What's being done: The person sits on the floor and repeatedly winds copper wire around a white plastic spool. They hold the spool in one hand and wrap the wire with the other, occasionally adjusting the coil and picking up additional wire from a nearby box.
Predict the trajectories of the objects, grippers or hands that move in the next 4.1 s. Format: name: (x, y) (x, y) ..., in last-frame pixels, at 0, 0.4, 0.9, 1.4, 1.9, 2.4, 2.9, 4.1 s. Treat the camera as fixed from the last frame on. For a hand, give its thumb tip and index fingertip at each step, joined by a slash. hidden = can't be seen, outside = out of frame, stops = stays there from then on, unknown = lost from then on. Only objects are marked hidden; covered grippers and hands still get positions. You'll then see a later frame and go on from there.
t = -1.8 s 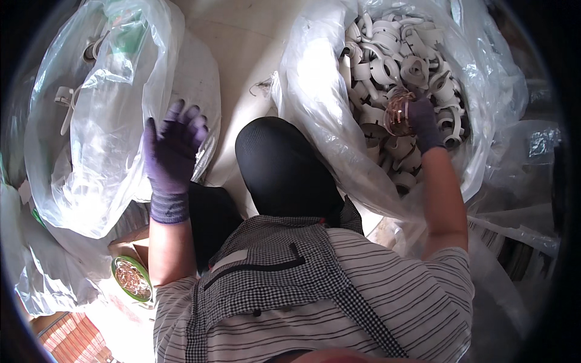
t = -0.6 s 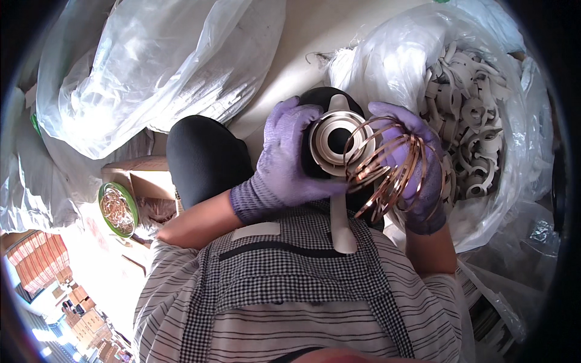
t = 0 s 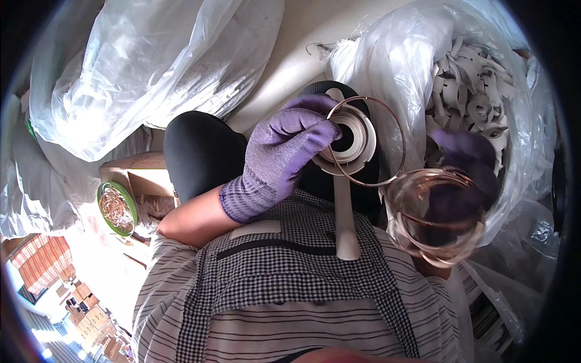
bunch of copper rings: (436, 216) (462, 222) (420, 214) (424, 217) (425, 216) (421, 225) (421, 220) (417, 232)
single copper ring: (366, 142) (367, 143) (368, 144) (370, 159) (385, 167) (376, 169) (367, 165) (369, 159)
left hand: (320, 138)/(332, 135) (322, 137)/(333, 135) (324, 137)/(337, 135) (334, 146)/(343, 143) (323, 146)/(349, 154) (339, 176)/(341, 162) (346, 159)/(337, 150) (326, 158)/(305, 163)
right hand: (471, 189)/(461, 144) (496, 164)/(496, 156) (413, 153)/(396, 147) (415, 155)/(403, 130) (420, 148)/(414, 116) (431, 175)/(416, 111) (417, 152)/(407, 112) (388, 176)/(380, 162)

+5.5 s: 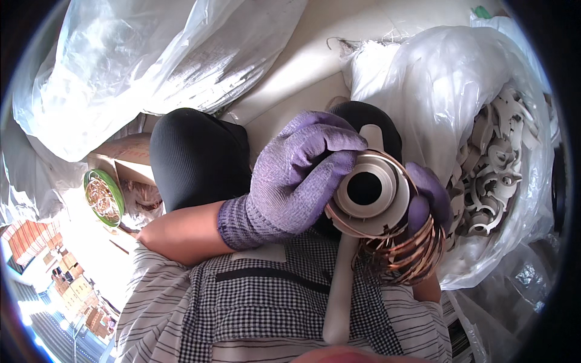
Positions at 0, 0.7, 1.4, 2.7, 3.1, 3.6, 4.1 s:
white plastic spool with handle: (367, 195) (385, 183) (382, 189) (379, 182) (371, 178) (364, 181) (362, 178)
bunch of copper rings: (404, 250) (416, 238) (414, 250) (410, 226) (407, 222) (392, 233) (403, 229)
single copper ring: (370, 194) (387, 180) (384, 188) (379, 178) (371, 172) (365, 177) (363, 175)
left hand: (345, 161)/(358, 146) (357, 199)/(369, 133) (355, 211)/(375, 148) (358, 221)/(385, 137) (348, 214)/(367, 130) (352, 217)/(375, 132) (357, 208)/(377, 144)
right hand: (400, 198)/(405, 164) (399, 204)/(421, 147) (393, 216)/(418, 153) (380, 210)/(397, 135) (375, 201)/(390, 125) (359, 211)/(389, 132) (374, 211)/(384, 130)

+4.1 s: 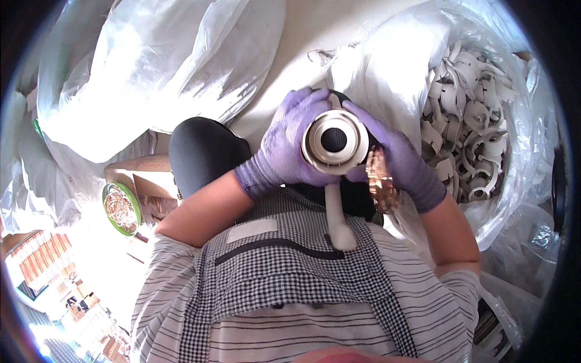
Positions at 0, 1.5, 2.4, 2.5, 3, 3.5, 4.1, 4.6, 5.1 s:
white plastic spool with handle: (335, 143) (81, 11) hidden hidden hidden hidden hidden hidden hidden
white plastic spool with handle: hidden hidden (484, 102) (448, 102) (341, 150) (337, 145) (342, 149) stops
bunch of copper rings: (381, 180) (486, 198) (497, 160) (483, 153) (392, 169) (380, 175) (450, 226) (427, 200) (422, 207)
single copper ring: (335, 141) (85, 16) hidden hidden hidden hidden hidden hidden hidden
left hand: (340, 174)/(340, 114) (74, 26)/(77, 25) (281, 126)/(262, 51) (338, 180)/(331, 66) (345, 185)/(336, 114) (340, 173)/(349, 156) (320, 141)/(335, 140) (322, 144)/(335, 148) (317, 142)/(333, 139)
right hand: (349, 165)/(345, 105) (485, 157)/(484, 139) (510, 147)/(510, 123) (488, 141)/(482, 115) (385, 128)/(377, 106) (373, 131)/(366, 106) (492, 183)/(476, 154) (423, 142)/(407, 136) (401, 158)/(392, 126)

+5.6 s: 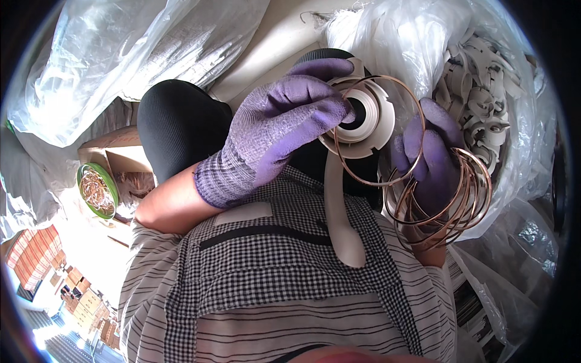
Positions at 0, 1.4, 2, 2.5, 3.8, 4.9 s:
white plastic spool with handle: (358, 120) (361, 124) (362, 120) (354, 119) (354, 116) (347, 111)
bunch of copper rings: (442, 198) (446, 215) (399, 170) (393, 171) (402, 163) (397, 146)
single copper ring: (379, 131) (364, 144) (366, 120) (357, 119) (352, 111) (346, 105)
left hand: (325, 115)/(346, 111) (343, 112)/(347, 77) (335, 98)/(333, 80) (332, 97)/(344, 68) (334, 149)/(344, 73) (330, 142)/(340, 66)
right hand: (427, 130)/(417, 94) (410, 138)/(385, 101) (401, 117)/(406, 97) (383, 110)/(387, 78) (369, 149)/(380, 89) (360, 147)/(366, 70)

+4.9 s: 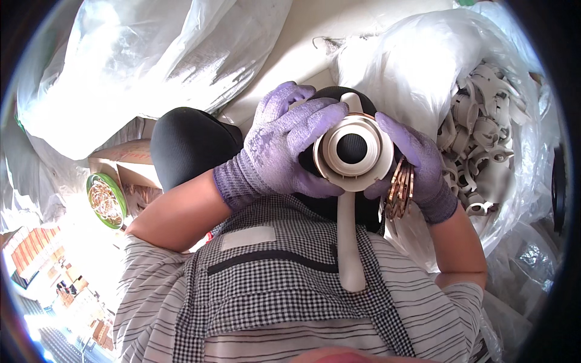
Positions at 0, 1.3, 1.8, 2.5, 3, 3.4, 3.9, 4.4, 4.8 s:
white plastic spool with handle: (353, 154) (348, 170) (368, 209) hidden hidden hidden hidden hidden hidden
white plastic spool with handle: hidden hidden hidden hidden hidden hidden (490, 141) (358, 160) (355, 175)
bunch of copper rings: (399, 189) (414, 224) (428, 268) (462, 191) (451, 156) (442, 132) (498, 163) (412, 174) (409, 183)
single copper ring: (353, 148) (348, 167) (375, 225) hidden hidden hidden hidden hidden hidden
left hand: (335, 182)/(349, 111) (332, 199)/(351, 126) (334, 230)/(368, 234) unknown
right hand: (364, 187)/(374, 113) (392, 189)/(375, 114) (410, 219)/(417, 152) (469, 161)/(463, 147) (408, 144)/(414, 138) (434, 107)/(430, 101) (500, 148)/(502, 136) (407, 153)/(396, 130) (435, 146)/(412, 123)

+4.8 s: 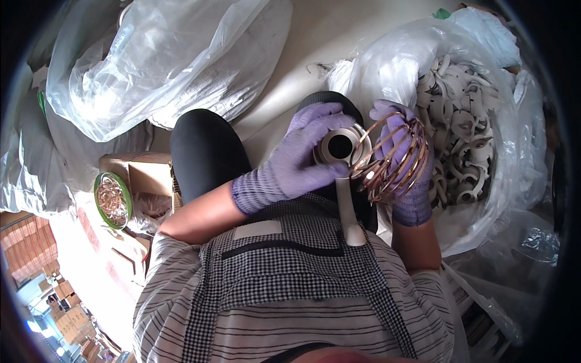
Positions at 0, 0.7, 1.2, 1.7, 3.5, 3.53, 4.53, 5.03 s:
white plastic spool with handle: (342, 150) (344, 147) (350, 143) (354, 142) (340, 143) (340, 143) (343, 141) (344, 140)
bunch of copper rings: (390, 159) (470, 200) (421, 186) (417, 176) (390, 179) (389, 180) (413, 198) (408, 199)
single copper ring: hidden (360, 136) (147, 145) hidden hidden hidden hidden hidden
single copper ring: hidden hidden hidden hidden (346, 148) (347, 148) (352, 138) (358, 140)
left hand: (343, 172)/(347, 120) (322, 129)/(333, 125) (132, 153)/(134, 145) (101, 202)/(104, 209) (312, 145)/(321, 133) (313, 145)/(321, 132) (311, 140)/(322, 126) (318, 142)/(326, 126)
right hand: (406, 124)/(385, 109) (467, 150)/(458, 152) (398, 140)/(383, 141) (397, 127)/(380, 128) (388, 150)/(379, 142) (389, 151)/(381, 144) (399, 160)/(389, 149) (380, 156)/(379, 151)

